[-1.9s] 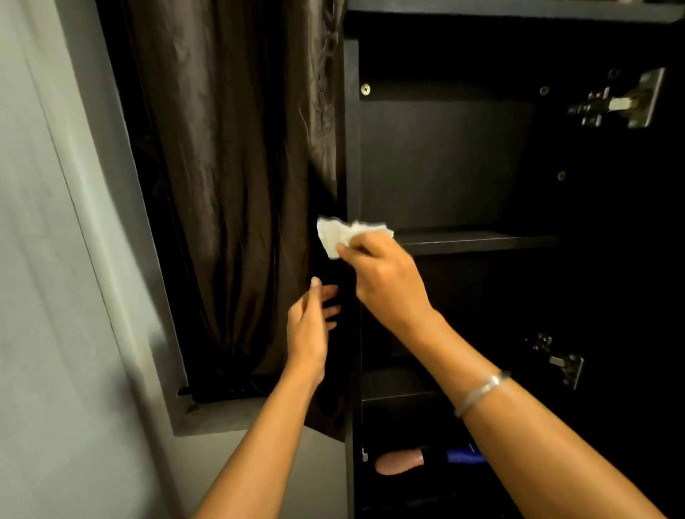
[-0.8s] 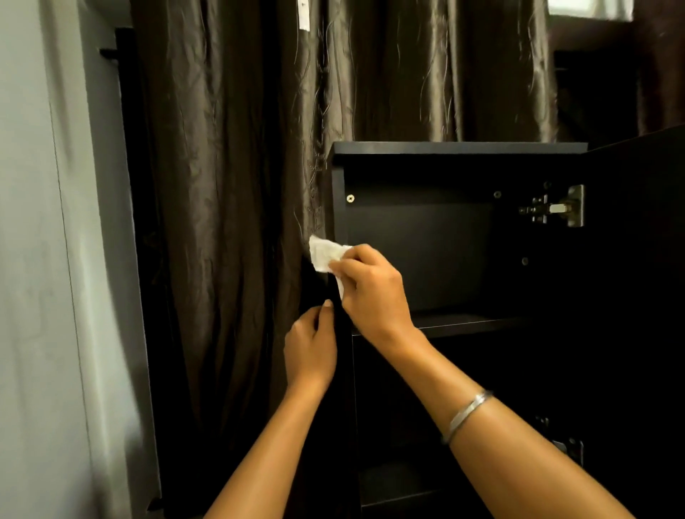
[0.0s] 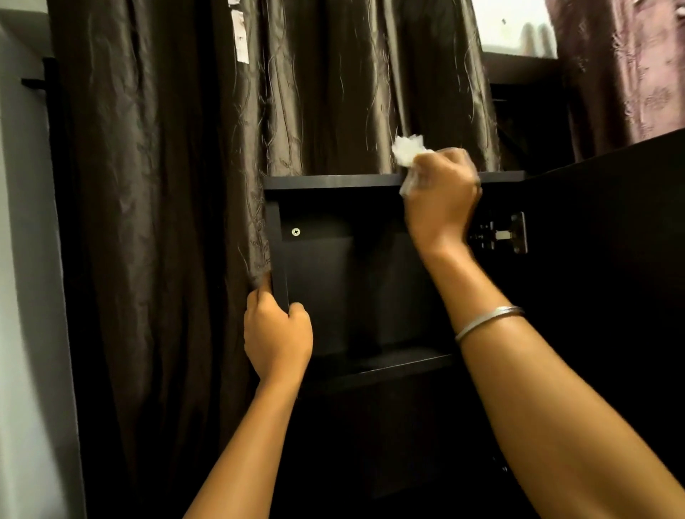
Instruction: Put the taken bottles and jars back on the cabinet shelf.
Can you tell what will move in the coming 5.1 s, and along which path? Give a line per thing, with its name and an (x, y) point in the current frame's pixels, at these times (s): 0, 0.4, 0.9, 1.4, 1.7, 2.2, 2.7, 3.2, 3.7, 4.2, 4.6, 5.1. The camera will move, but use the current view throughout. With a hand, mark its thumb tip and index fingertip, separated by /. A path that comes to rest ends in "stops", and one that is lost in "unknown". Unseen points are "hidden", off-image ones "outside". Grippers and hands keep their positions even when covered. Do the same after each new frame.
crumpled white tissue: (409, 156) (346, 161) (418, 156) (250, 290) (250, 320) outside outside outside (386, 510) (362, 508) (424, 486) (483, 477)
left hand: (290, 304)/(267, 278) (288, 305)/(267, 282) (299, 312)/(272, 285) (208, 332)/(263, 337) (202, 355)/(249, 360) (210, 402)/(249, 404) (264, 486)/(285, 492) outside/(300, 516) outside outside/(301, 507) outside/(295, 515) outside
right hand: (403, 173)/(397, 179) (380, 183)/(372, 183) (429, 173)/(423, 174) (276, 331)/(264, 328) (280, 337)/(277, 340) outside outside outside outside/(365, 514) outside (440, 505)/(430, 491) (456, 500)/(491, 480)

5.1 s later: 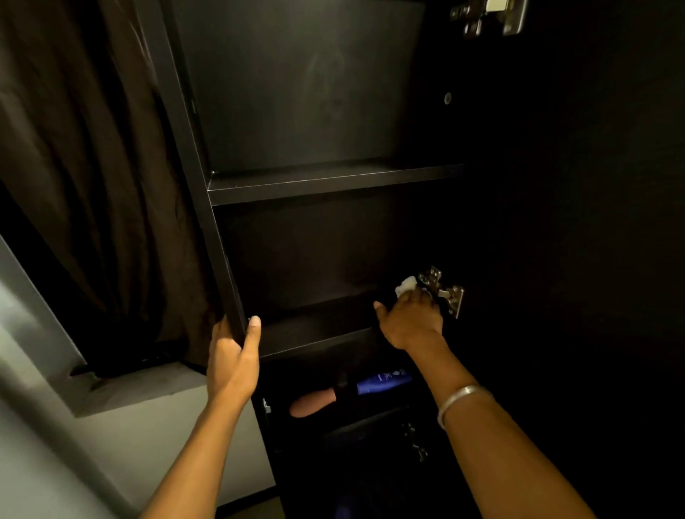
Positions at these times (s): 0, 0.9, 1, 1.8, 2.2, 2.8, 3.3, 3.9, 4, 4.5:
crumpled white tissue: (407, 287) (362, 343) (370, 360) (405, 480) (402, 488) stops
blue Nivea lotion bottle: outside outside outside outside outside outside (335, 517) (316, 463) (319, 434) (339, 314)
left hand: (252, 315)/(236, 313) (269, 353)/(238, 341) (289, 374)/(271, 363) (301, 518)/outside outside outside outside (325, 480)/(318, 463) (328, 451)/(324, 437) (313, 310)/(318, 300)
right hand: (380, 303)/(414, 290) (385, 357)/(366, 337) (379, 364)/(369, 346) (417, 498)/(416, 486) (419, 509)/(415, 495) outside/(339, 518) outside/(336, 501) (341, 485)/(331, 467) (333, 471)/(325, 446) (335, 341)/(338, 312)

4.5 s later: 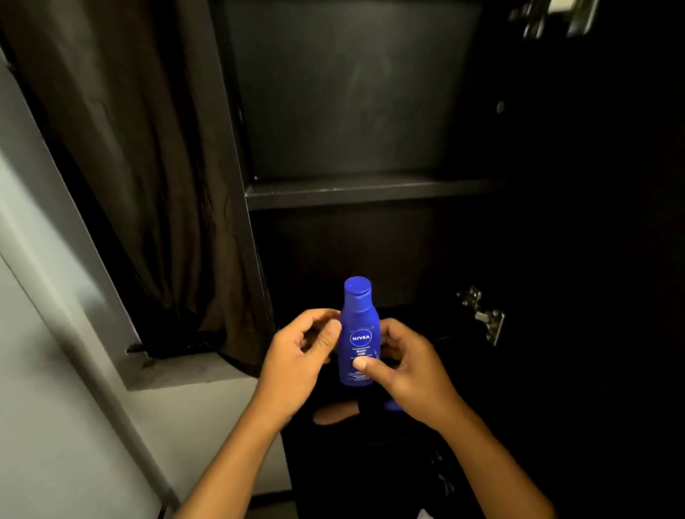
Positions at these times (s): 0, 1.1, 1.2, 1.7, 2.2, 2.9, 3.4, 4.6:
blue Nivea lotion bottle: (359, 332) (320, 121) (318, 121) (318, 121) (326, 109) stops
dark nail polish with white cap: outside outside outside outside outside outside outside (378, 445)
black-capped nail polish with blue label: outside outside outside outside outside outside outside (411, 446)
left hand: (334, 325)/(341, 315) (328, 220)/(336, 208) (328, 220)/(336, 209) (326, 220)/(337, 213) (338, 245)/(348, 235) (364, 505)/(373, 491) outside (387, 452)/(377, 431)
right hand: (354, 358)/(360, 329) (317, 153)/(334, 127) (319, 154)/(335, 127) (323, 152)/(339, 129) (351, 147)/(368, 140) (437, 516)/(427, 506) outside (413, 441)/(414, 427)

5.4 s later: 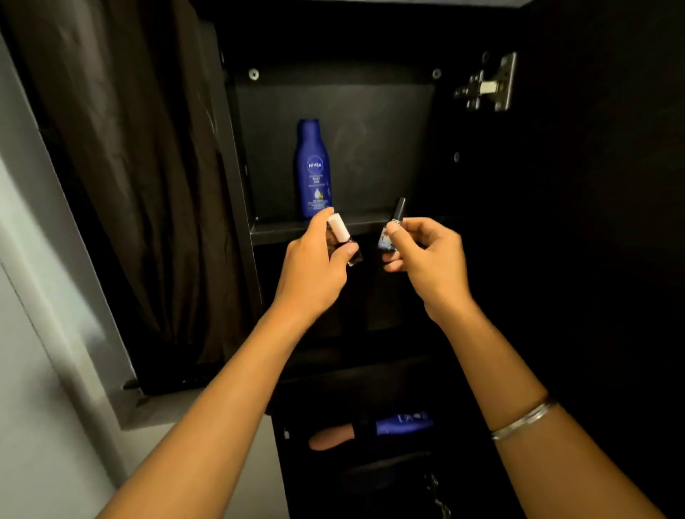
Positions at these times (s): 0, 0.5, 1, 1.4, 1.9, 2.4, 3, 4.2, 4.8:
dark nail polish with white cap: (345, 238) (361, 184) (369, 188) (369, 179) (369, 179) (369, 179) (361, 190) stops
black-capped nail polish with blue label: (393, 226) (389, 180) (384, 192) stops
left hand: (354, 240)/(335, 208) (367, 193)/(354, 186) (371, 198)/(357, 188) (341, 174)/(319, 164) (316, 194)/(295, 183) (314, 194)/(296, 191) (319, 196)/(300, 193) (326, 205)/(315, 181) (344, 315)/(343, 290)
right hand: (390, 222)/(392, 222) (385, 185)/(393, 181) (377, 203)/(390, 192) (389, 189)/(393, 180) (325, 203)/(339, 192) (317, 202)/(332, 193) (358, 200)/(372, 193) (359, 201)/(364, 194) (387, 279)/(387, 265)

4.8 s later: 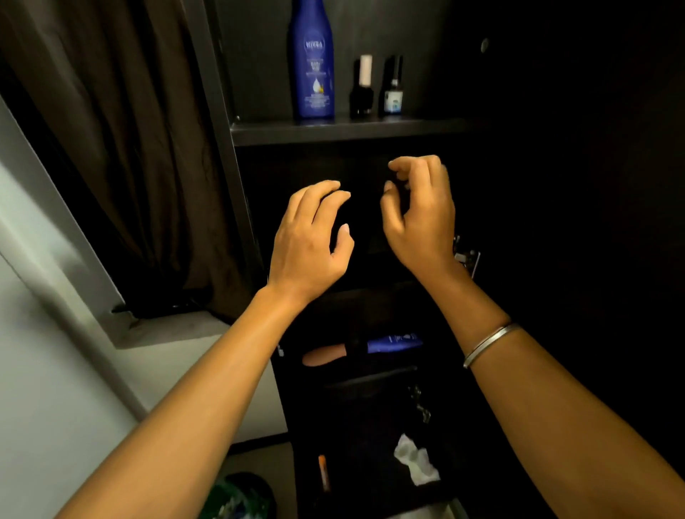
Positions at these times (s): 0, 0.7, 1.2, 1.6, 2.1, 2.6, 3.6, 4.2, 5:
lip balm tube with orange cap: (323, 472) (323, 472) (323, 472) (321, 465) (332, 437) (365, 329) (364, 241) stops
dark red nail polish with black cap: hidden hidden hidden (313, 513) (310, 479) (332, 333) (344, 251) stops
left hand: (343, 230)/(343, 202) (338, 385)/(340, 372) (309, 497)/(311, 478) outside/(316, 503) (323, 477)/(314, 474) (343, 343)/(340, 337) (349, 262)/(339, 249) (349, 261)/(339, 254) (348, 261)/(339, 255)
right hand: (394, 188)/(395, 173) (376, 366)/(371, 370) (330, 475)/(340, 479) (315, 474)/(329, 468) (328, 447)/(333, 457) (364, 340)/(368, 339) (361, 257)/(365, 250) (355, 256)/(364, 253) (355, 255)/(363, 255)

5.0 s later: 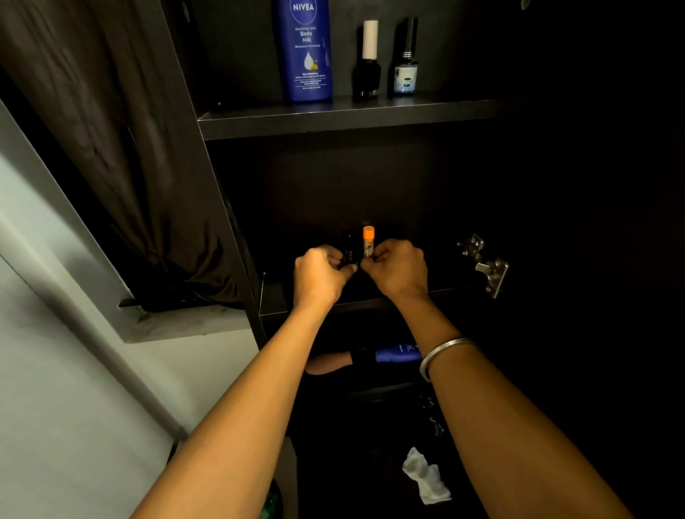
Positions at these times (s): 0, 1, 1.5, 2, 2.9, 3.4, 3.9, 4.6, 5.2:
blue Nivea lotion bottle: (399, 353) (399, 353) (399, 353) (399, 353) (404, 353) (405, 352) (407, 352) (388, 395) (383, 475)
peach-colored bottle: (329, 363) (329, 363) (329, 363) (331, 362) (337, 360) (337, 360) (342, 359) (343, 405) (346, 494)
left hand: (353, 266)/(343, 260) (354, 266)/(338, 260) (352, 274)/(337, 264) (349, 351)/(348, 338) (338, 367)/(334, 349) (340, 368)/(334, 348) (339, 364)/(339, 354) (352, 420)/(346, 398) (351, 489)/(349, 486)
right hand: (361, 260)/(370, 260) (364, 264)/(375, 258) (383, 265)/(388, 257) (395, 338)/(393, 335) (394, 372)/(393, 353) (391, 372)/(387, 349) (393, 358)/(386, 343) (375, 395)/(395, 383) (366, 484)/(386, 468)

